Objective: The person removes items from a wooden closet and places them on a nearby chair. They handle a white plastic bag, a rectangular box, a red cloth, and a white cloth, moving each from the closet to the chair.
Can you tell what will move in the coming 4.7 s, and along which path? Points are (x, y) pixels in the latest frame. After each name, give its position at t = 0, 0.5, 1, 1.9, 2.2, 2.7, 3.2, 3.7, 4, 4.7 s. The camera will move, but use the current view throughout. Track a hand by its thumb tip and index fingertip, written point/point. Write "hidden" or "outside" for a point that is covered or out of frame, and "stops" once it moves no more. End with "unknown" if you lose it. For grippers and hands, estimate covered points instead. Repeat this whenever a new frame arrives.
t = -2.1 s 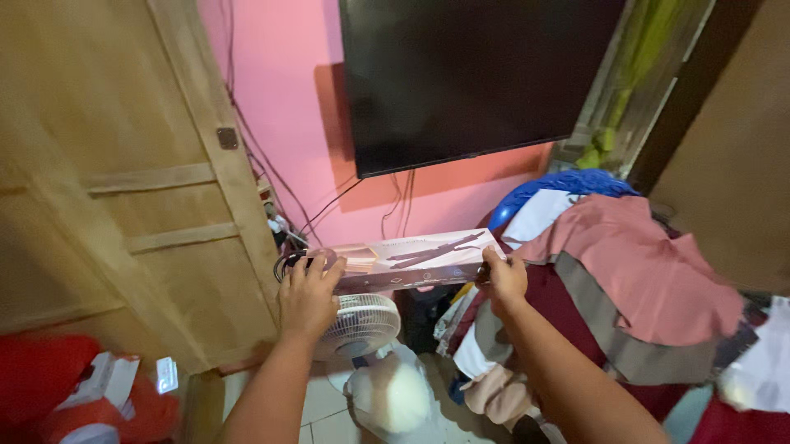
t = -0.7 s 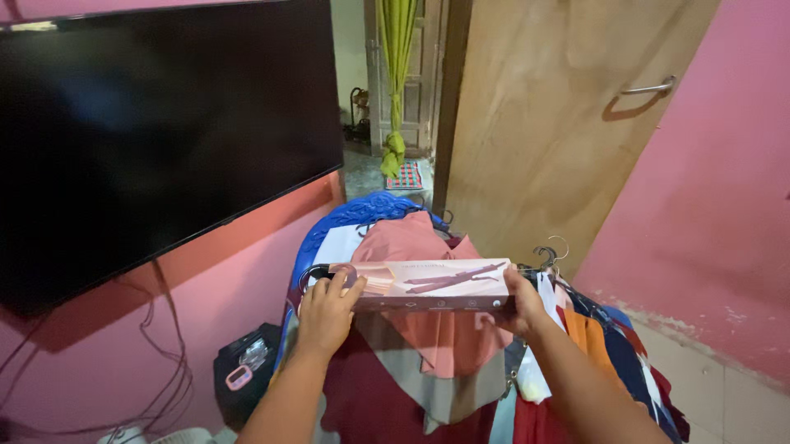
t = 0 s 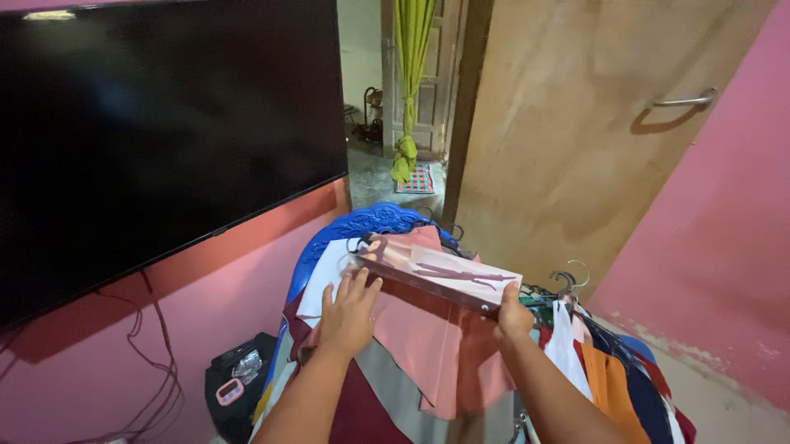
long pink hair straightener box: (439, 274) (437, 280) (443, 277) (350, 356) (350, 356) hidden hidden hidden hidden hidden
left hand: (371, 318)/(377, 279) (357, 322)/(363, 294) (344, 322)/(339, 287) outside outside outside unknown
right hand: (512, 281)/(500, 293) (498, 284)/(490, 286) (434, 288)/(465, 267) (187, 406)/(198, 342) outside outside outside outside outside outside

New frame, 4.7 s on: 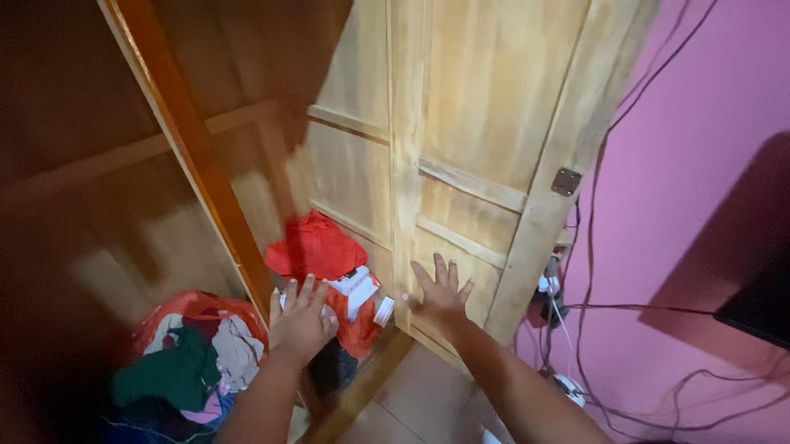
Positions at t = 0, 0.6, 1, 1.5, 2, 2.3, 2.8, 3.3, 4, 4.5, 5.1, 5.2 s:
left hand: (326, 321)/(321, 281) (326, 324)/(315, 286) (326, 320)/(315, 289) (318, 325)/(311, 296) (315, 330)/(314, 312) (310, 326)/(311, 307) (323, 333)/(317, 307) (326, 336)/(319, 308) (332, 312)/(324, 294) (328, 291)/(322, 270) (338, 275)/(331, 259) (339, 268)/(331, 250)
right hand: (404, 301)/(414, 263) (388, 295)/(390, 260) (377, 296)/(379, 265) (367, 315)/(367, 288) (364, 331)/(365, 305) (366, 333)/(367, 307) (362, 332)/(363, 306) (361, 328)/(362, 303) (361, 304)/(364, 282) (356, 281)/(357, 259) stops

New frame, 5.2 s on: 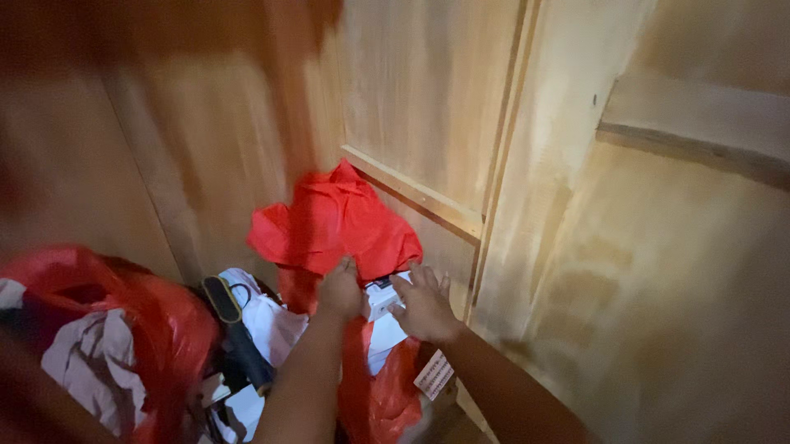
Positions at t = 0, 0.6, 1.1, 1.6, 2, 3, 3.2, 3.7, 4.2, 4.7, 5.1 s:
red cloth bag: (334, 226) (333, 271) (340, 296) (364, 353) (392, 404) outside (423, 417) (378, 299) (375, 254) (369, 250) (379, 296)
left hand: (362, 288)/(351, 255) (388, 332)/(381, 330) (366, 300)/(293, 287) (353, 340)/(346, 318) (367, 361)/(377, 335) outside/(413, 329) (408, 385)/(413, 324) (355, 279)/(354, 243) (346, 257)/(347, 223) (346, 256)/(344, 222) (366, 281)/(364, 242)
right hand: (391, 310)/(395, 279) (393, 341)/(390, 296) (398, 335)/(395, 328) (402, 413)/(395, 380) (430, 421)/(435, 311) (435, 330)/(422, 316) (426, 321)/(417, 302) (400, 281)/(414, 249) (390, 279)/(412, 241) (401, 274)/(405, 249) (432, 310)/(421, 274)

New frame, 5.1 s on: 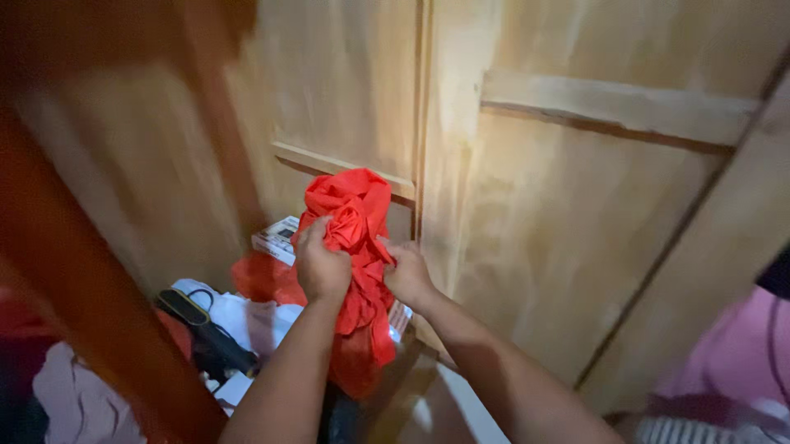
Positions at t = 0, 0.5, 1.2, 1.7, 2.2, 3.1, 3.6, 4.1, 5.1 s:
red cloth bag: (351, 249) (412, 302) (581, 429) outside hidden outside outside outside outside
left hand: (333, 250)/(326, 217) (396, 293)/(388, 259) (583, 353)/(555, 300) outside outside outside outside outside outside
right hand: (391, 266)/(377, 238) (456, 307)/(444, 289) (565, 436)/(585, 330) outside unknown

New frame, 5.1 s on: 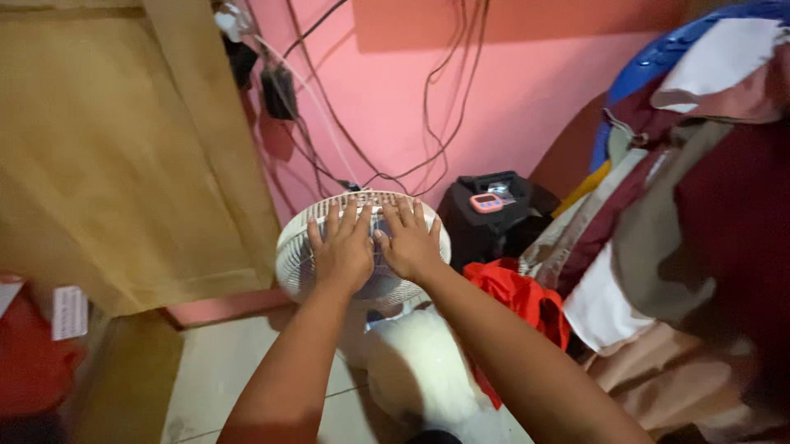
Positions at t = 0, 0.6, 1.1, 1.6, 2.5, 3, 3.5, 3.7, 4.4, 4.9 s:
left hand: (368, 238)/(368, 206) (246, 265)/(230, 229) (151, 302)/(119, 268) (69, 336)/(18, 309) outside outside outside outside outside (28, 329)/outside
right hand: (378, 237)/(387, 204) (279, 250)/(283, 218) (189, 280)/(187, 246) (118, 312)/(112, 279) (33, 310)/(13, 276) (3, 305)/outside (25, 326)/(0, 300) (29, 329)/(8, 301) (57, 318)/(30, 286) (65, 317)/(38, 286)

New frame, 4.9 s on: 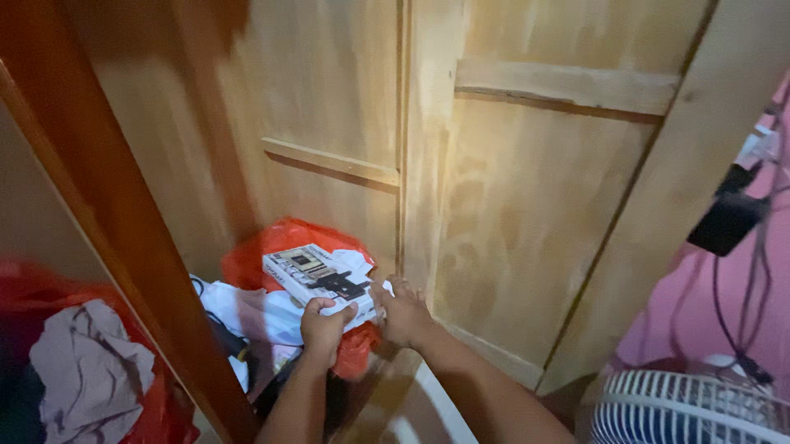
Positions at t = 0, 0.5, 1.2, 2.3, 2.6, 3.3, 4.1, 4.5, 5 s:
small white printed box: (321, 282) (381, 343) outside outside outside outside outside outside outside
left hand: (353, 310)/(335, 305) (356, 310)/(347, 303) (368, 347)/(355, 311) outside/(409, 394) outside/(399, 408) outside/(362, 410) (427, 443)/(404, 406) (436, 430)/(435, 414) (502, 441)/(499, 430)
right hand: (377, 319)/(374, 284) (391, 327)/(401, 294) (403, 351)/(411, 310) outside/(491, 417) outside/(489, 412) outside/(433, 420) outside/(468, 427) outside/(491, 440) outside/(563, 435)

